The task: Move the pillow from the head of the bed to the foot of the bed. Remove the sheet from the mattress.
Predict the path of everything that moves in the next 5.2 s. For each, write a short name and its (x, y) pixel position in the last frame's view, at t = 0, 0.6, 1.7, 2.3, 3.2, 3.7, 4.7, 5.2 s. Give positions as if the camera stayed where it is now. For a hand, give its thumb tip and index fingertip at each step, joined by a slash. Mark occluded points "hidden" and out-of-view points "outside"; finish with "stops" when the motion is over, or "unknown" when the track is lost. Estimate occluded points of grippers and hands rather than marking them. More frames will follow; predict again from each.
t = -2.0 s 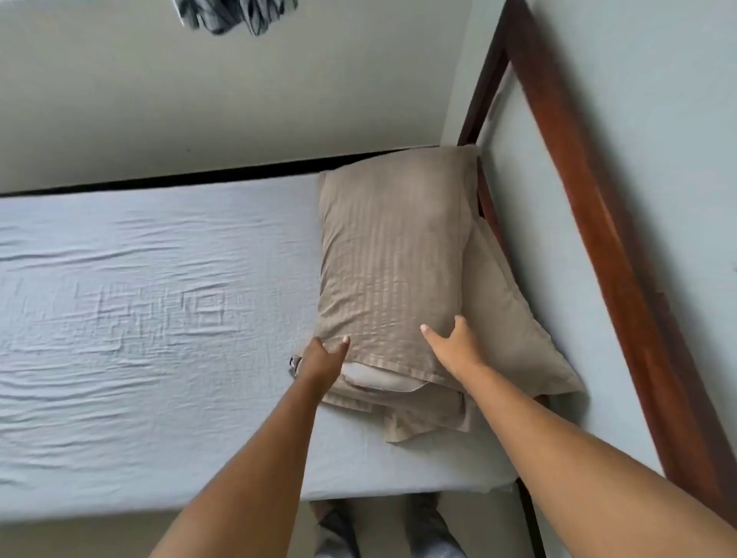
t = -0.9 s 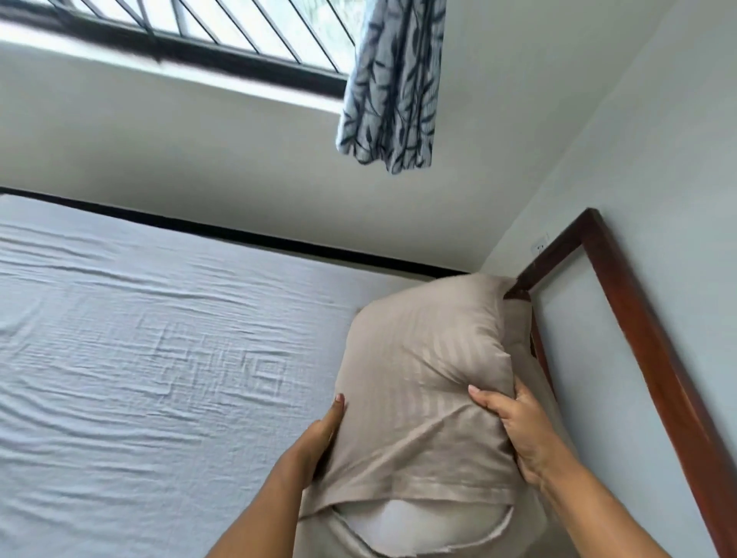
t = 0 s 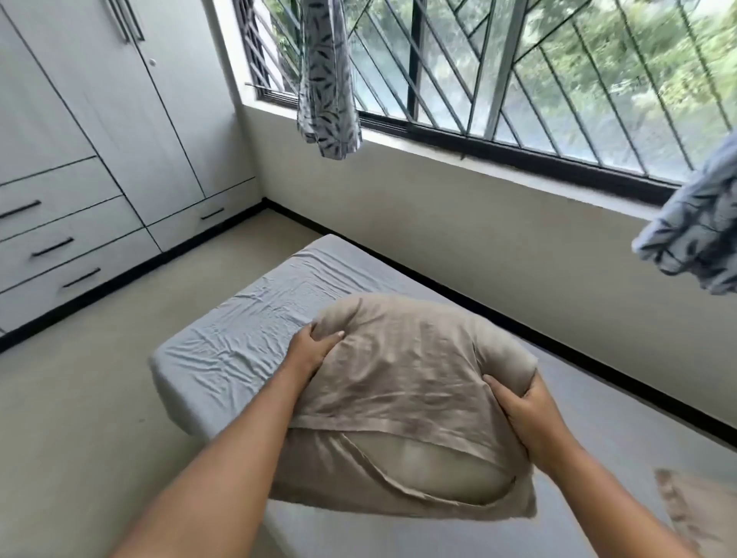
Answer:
taupe striped pillow with open flap: (409, 397) (320, 359) stops
beige striped pillow: (702, 518) (702, 518) (702, 518) (702, 518) outside (343, 314) (311, 340) hidden
left hand: (346, 336)/(319, 326) (298, 367)/(285, 356) outside outside (615, 483)/(594, 473) (306, 310)/(294, 313) (374, 426)/(358, 406) outside
right hand: (482, 379)/(494, 355) (317, 386)/(343, 378) outside outside outside (397, 333)/(392, 346) (402, 454)/(421, 437) outside

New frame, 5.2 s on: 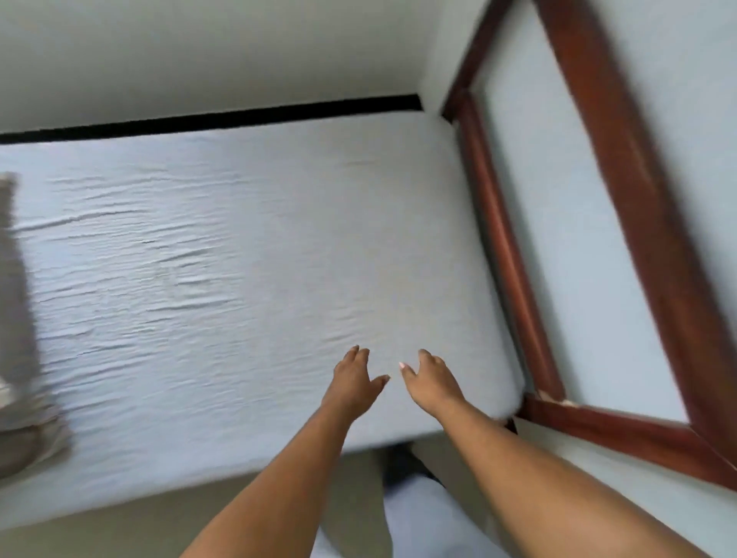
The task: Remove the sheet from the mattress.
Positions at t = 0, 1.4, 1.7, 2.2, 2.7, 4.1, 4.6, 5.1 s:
pale gray bed sheet: (230, 288) (368, 280) (361, 268) (304, 257) (304, 257) (322, 173) (323, 179) (179, 264)
left hand: (385, 370)/(361, 345) (437, 379)/(429, 366) (434, 380)/(435, 351) (412, 327)/(399, 293) (377, 232)/(373, 181) (372, 231)/(371, 184) stops
right hand: (402, 360)/(421, 354) (474, 358)/(474, 364) (486, 364)/(479, 366) (430, 327)/(442, 292) (404, 225)/(400, 190) (408, 144)/(408, 141) (427, 146)/(431, 138) (385, 223)/(393, 198)

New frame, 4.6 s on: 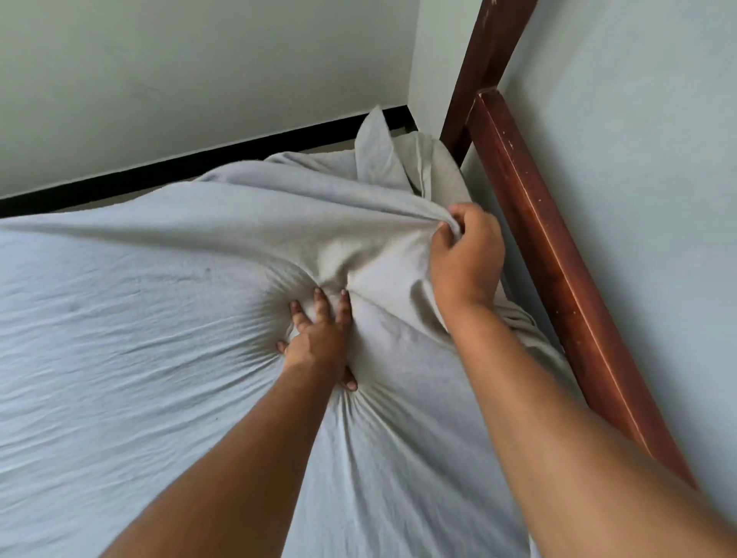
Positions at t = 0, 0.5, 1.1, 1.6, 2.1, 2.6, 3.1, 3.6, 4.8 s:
pale gray bed sheet: (207, 345) outside outside outside outside outside outside outside outside
left hand: (352, 387)/(344, 293) (356, 388)/(346, 296) outside unknown
right hand: (446, 226)/(452, 209) (374, 374)/(387, 321) outside unknown

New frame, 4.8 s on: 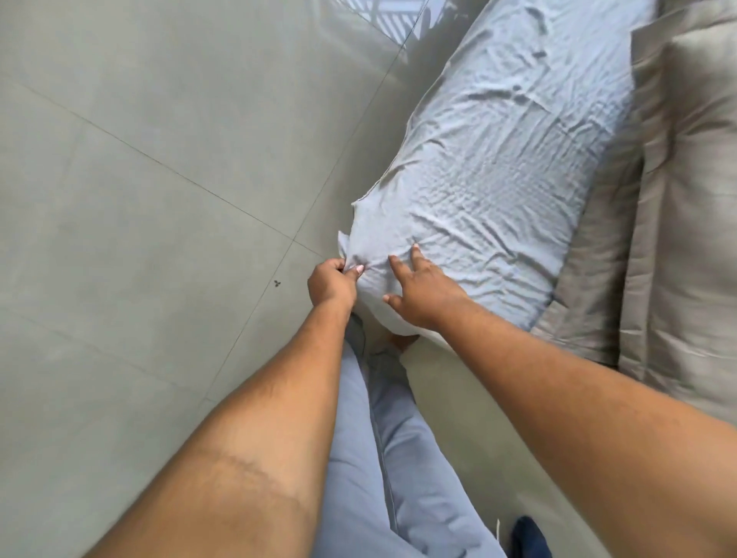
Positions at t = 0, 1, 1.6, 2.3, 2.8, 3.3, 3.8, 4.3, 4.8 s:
pale gray bed sheet: (501, 161) (588, 175) outside outside outside outside outside outside outside
left hand: (361, 268)/(355, 272) (500, 251)/(490, 246) (496, 289)/(464, 236) (524, 104)/outside outside outside outside outside outside
right hand: (384, 291)/(396, 249) (509, 315)/(514, 284) (542, 284)/(564, 245) (596, 40)/(651, 66) outside outside outside outside outside

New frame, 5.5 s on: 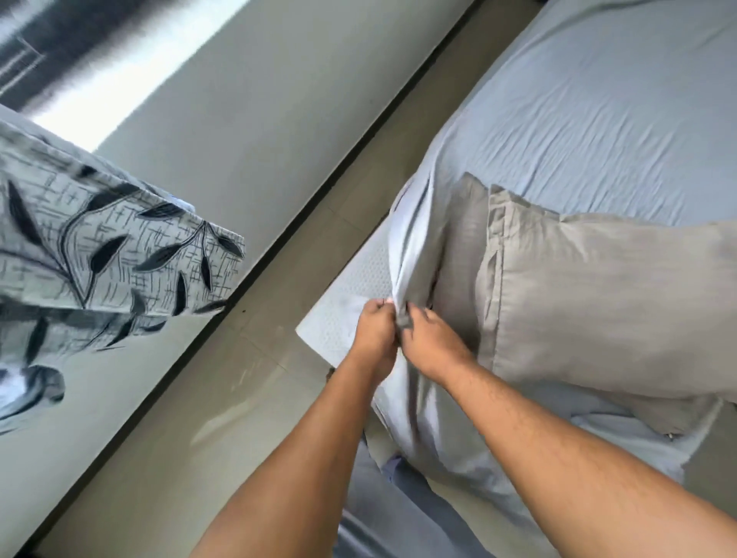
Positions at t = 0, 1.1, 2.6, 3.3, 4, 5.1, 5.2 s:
pale gray bed sheet: (587, 150) (624, 151) stops
left hand: (393, 312)/(400, 312) (397, 305)/(389, 287) (516, 415)/(508, 354) (488, 355)/(477, 300) (662, 485)/(637, 430) outside outside
right hand: (405, 330)/(407, 307) (430, 326)/(445, 305) (570, 455)/(606, 412) (530, 392)/(574, 359) outside outside outside

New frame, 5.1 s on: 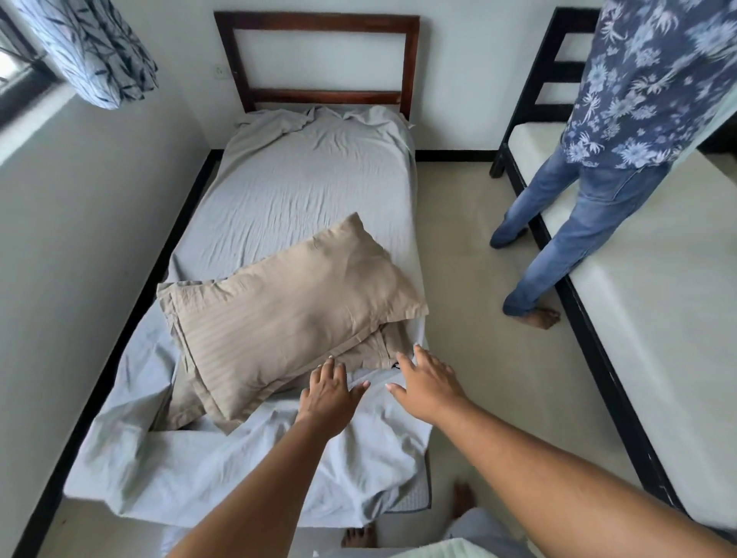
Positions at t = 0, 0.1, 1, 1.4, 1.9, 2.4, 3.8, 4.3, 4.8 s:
left hand: (367, 380)/(343, 365) (374, 363)/(348, 350) (437, 235)/(401, 234) (409, 190)/(378, 192) (399, 142)/(371, 146) (400, 103)/(375, 111) (382, 98)/(369, 112) (373, 90)/(376, 104) (355, 88)/(363, 92)
right hand: (388, 381)/(402, 351) (393, 362)/(405, 333) (450, 221)/(450, 207) (426, 184)/(425, 170) (412, 140)/(410, 131) (410, 100)/(407, 98) (385, 107)/(387, 112) (375, 96)/(374, 102) (365, 89)/(366, 94)

